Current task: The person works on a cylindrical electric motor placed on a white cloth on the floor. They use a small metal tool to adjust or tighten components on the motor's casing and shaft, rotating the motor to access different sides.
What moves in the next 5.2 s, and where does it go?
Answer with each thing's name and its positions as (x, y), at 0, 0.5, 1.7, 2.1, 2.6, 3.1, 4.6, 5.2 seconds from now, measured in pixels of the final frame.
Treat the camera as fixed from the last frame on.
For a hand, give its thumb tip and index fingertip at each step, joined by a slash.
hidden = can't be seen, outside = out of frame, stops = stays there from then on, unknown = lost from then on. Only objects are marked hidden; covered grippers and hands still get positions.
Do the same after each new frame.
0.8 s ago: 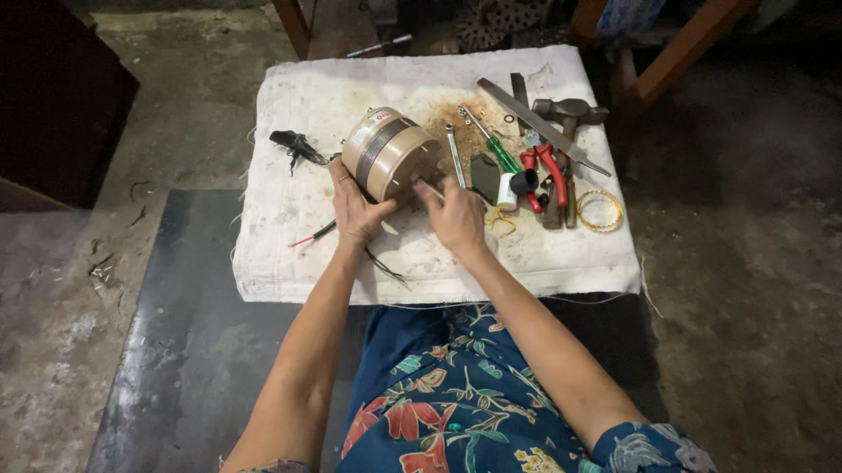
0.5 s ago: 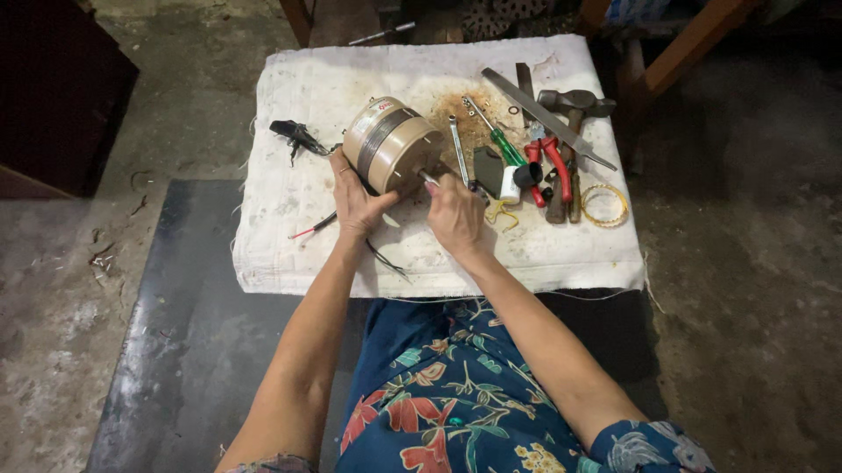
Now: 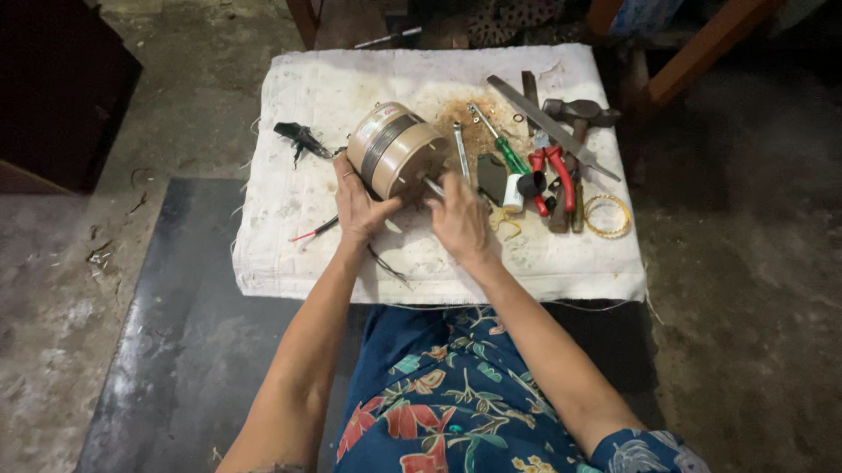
right hand: (429, 191)/(444, 189) (434, 194)/(446, 197) (447, 169)/(447, 201) (506, 112)/(508, 115) (469, 104)/(474, 99) (461, 109)/(481, 106) (477, 91)/(480, 91) (444, 139)/(445, 137)

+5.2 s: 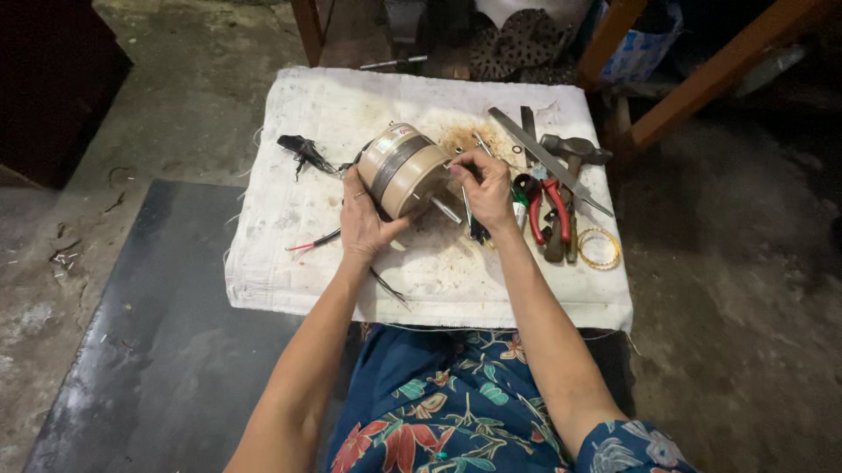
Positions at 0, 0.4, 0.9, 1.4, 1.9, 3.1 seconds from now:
left hand: (410, 216)/(354, 163) (416, 207)/(338, 143) (428, 182)/(392, 107) (429, 187)/(394, 114) (430, 185)/(397, 120) (417, 195)/(387, 128)
right hand: (451, 168)/(452, 166) (451, 170)/(452, 169) (451, 171)/(451, 170) (450, 169)/(452, 171) (445, 181)/(450, 178) (468, 187)/(462, 187)

